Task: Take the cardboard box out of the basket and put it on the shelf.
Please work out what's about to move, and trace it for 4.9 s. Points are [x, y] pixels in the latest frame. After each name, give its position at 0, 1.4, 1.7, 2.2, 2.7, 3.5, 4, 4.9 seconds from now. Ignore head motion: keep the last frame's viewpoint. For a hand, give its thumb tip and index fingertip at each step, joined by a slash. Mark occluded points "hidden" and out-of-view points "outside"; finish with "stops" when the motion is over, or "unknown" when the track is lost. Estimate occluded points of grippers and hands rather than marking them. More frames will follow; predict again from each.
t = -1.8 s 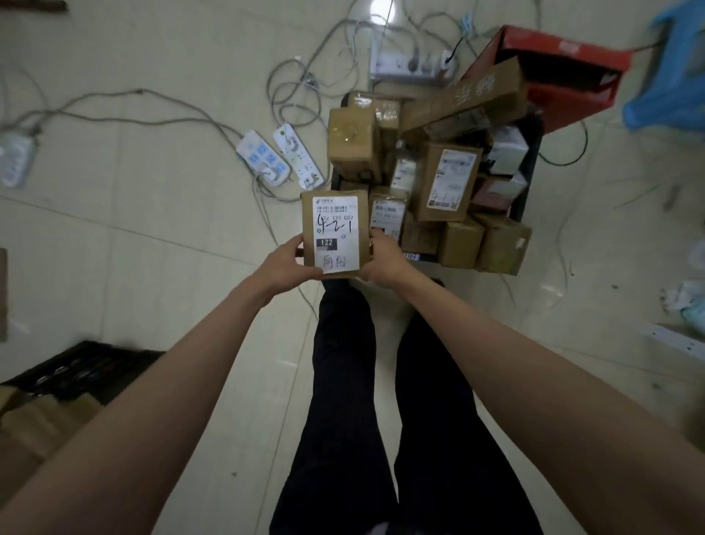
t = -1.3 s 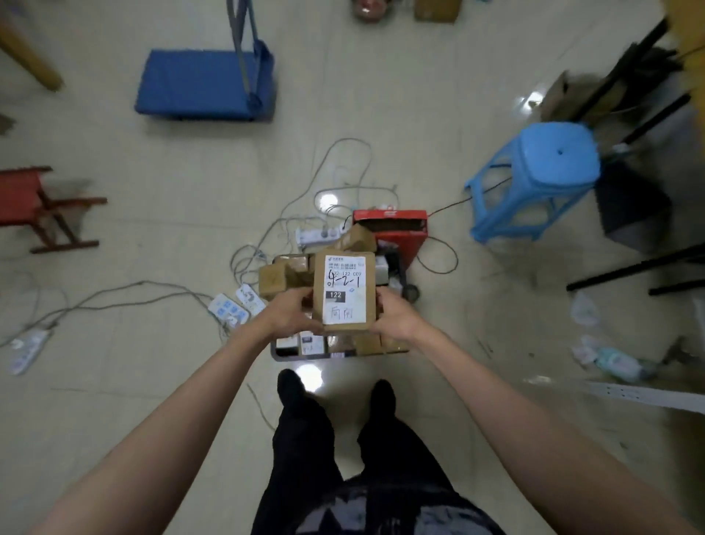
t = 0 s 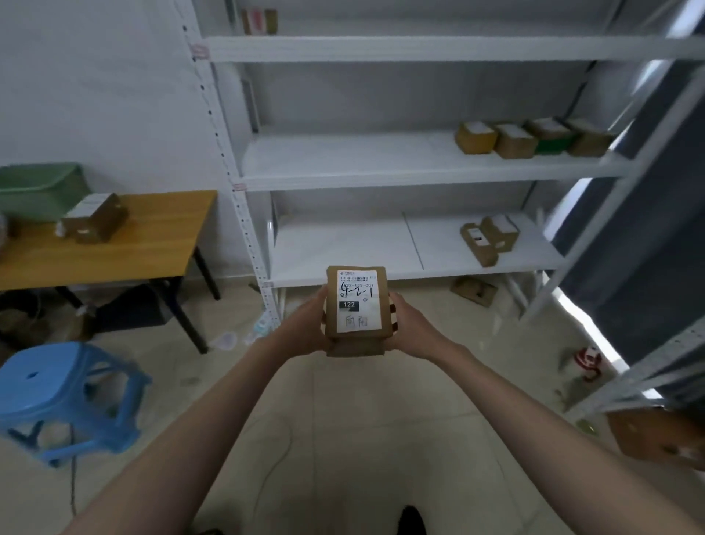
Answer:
cardboard box with white label marked 4-2-1 in black: [358, 309] [460, 146] stops
left hand: [336, 350]/[337, 286] [453, 157]/[450, 127] [451, 149]/[448, 123] [454, 154]/[444, 132] [453, 157]/[443, 147] [374, 266]/[347, 256] [294, 471]/[258, 474] outside
right hand: [378, 344]/[377, 295] [477, 149]/[478, 132] [477, 143]/[475, 133] [480, 149]/[477, 142] [501, 147]/[496, 144] [399, 238]/[376, 232] [302, 374]/[272, 376] [108, 513]/[97, 518]

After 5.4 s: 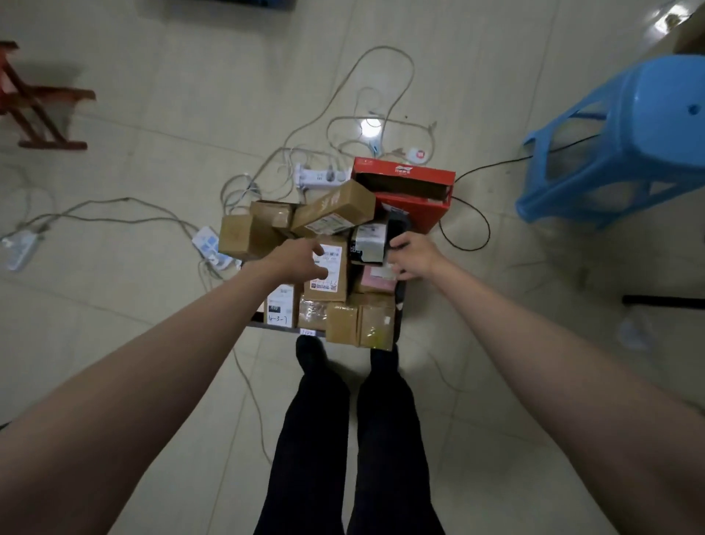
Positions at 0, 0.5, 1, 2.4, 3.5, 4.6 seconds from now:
long narrow cardboard box with white printed characters: [334, 210] [338, 208] [313, 201] [611, 437] hidden hidden
left hand: [327, 272]/[322, 251] [346, 231]/[330, 203] [324, 225]/[293, 190] outside/[558, 422] unknown
right hand: [386, 257]/[388, 245] [369, 227]/[382, 212] [325, 213]/[330, 185] outside/[589, 480] unknown

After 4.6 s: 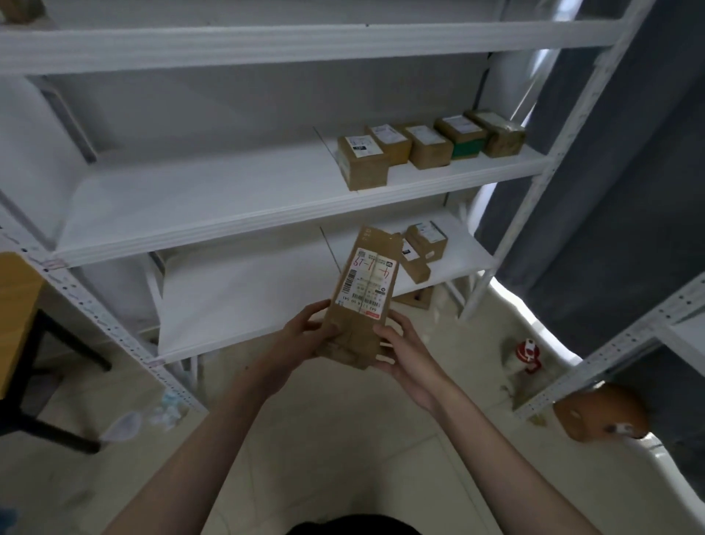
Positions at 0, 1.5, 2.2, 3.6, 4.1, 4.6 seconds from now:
long narrow cardboard box with white printed characters: [363, 296] [424, 249] [405, 246] [392, 241] [392, 241] hidden
left hand: [342, 325]/[337, 301] [432, 265]/[411, 265] [406, 256]/[396, 258] [378, 262]/[363, 245] [230, 380]/[196, 362] outside
right hand: [372, 325]/[377, 309] [432, 269]/[440, 281] [418, 257]/[417, 265] [403, 255]/[385, 239] [271, 340]/[231, 325] outside

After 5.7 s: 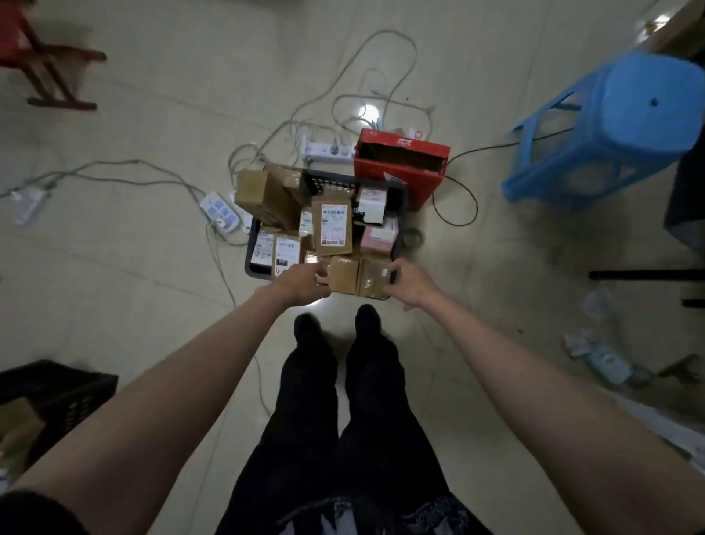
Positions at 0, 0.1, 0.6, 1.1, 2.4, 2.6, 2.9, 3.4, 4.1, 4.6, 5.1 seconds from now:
taped cardboard box with label marked 4-3-41 in red: [373, 277] [373, 277] [377, 274] [379, 279] [461, 236] [523, 241] [565, 303] outside hidden hidden hidden
left hand: [329, 291]/[324, 274] [334, 285]/[328, 273] [372, 286]/[364, 278] [370, 286]/[361, 270] [445, 227]/[407, 229] [521, 255]/[478, 217] [618, 278]/[573, 268] outside unknown
right hand: [379, 287]/[386, 269] [375, 279]/[381, 266] [373, 278]/[390, 270] [376, 286]/[388, 275] [473, 269]/[457, 262] [513, 280]/[495, 273] outside/[632, 373] outside unknown

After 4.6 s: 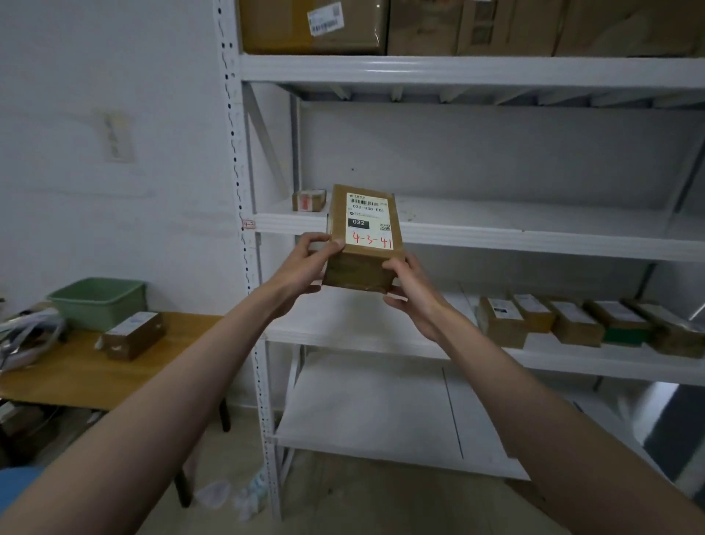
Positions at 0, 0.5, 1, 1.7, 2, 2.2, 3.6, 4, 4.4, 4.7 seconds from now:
taped cardboard box with label marked 4-3-41 in red: [363, 237] [362, 184] [350, 179] [349, 190] [349, 190] [349, 190] hidden hidden hidden hidden
left hand: [340, 238]/[332, 238] [344, 176]/[338, 179] [339, 184]/[335, 178] [342, 180]/[329, 174] [336, 198]/[332, 197] [338, 218]/[334, 210] outside unknown
right hand: [383, 260]/[386, 250] [374, 198]/[378, 187] [361, 188]/[358, 180] [366, 183]/[368, 182] [375, 196]/[377, 187] [376, 220]/[378, 208] outside outside outside outside

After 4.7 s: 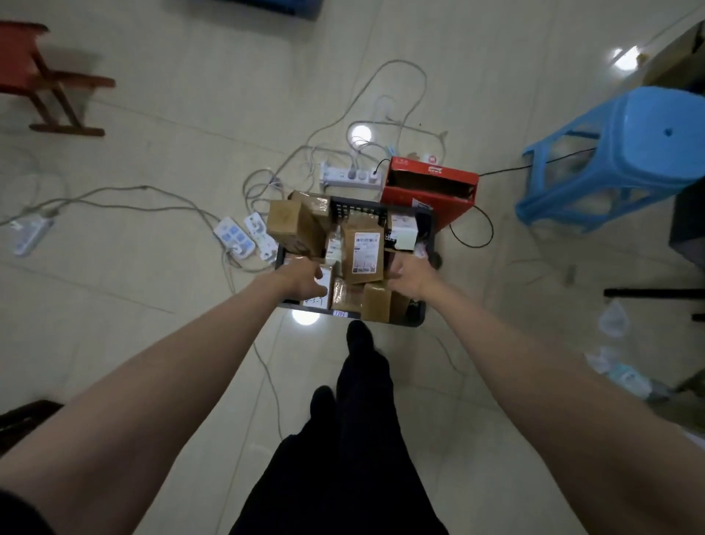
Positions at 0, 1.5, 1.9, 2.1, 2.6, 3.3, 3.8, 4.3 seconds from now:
cardboard box with label marked 4-1-23 in red: [363, 254] [349, 232] [399, 258] [470, 308] outside outside outside outside
left hand: [327, 289]/[319, 273] [343, 273]/[331, 234] [352, 308]/[375, 227] [397, 348]/[457, 260] outside outside outside outside
right hand: [383, 284]/[388, 280] [365, 269]/[379, 240] [384, 321]/[424, 272] [449, 381]/[496, 331] outside outside outside outside

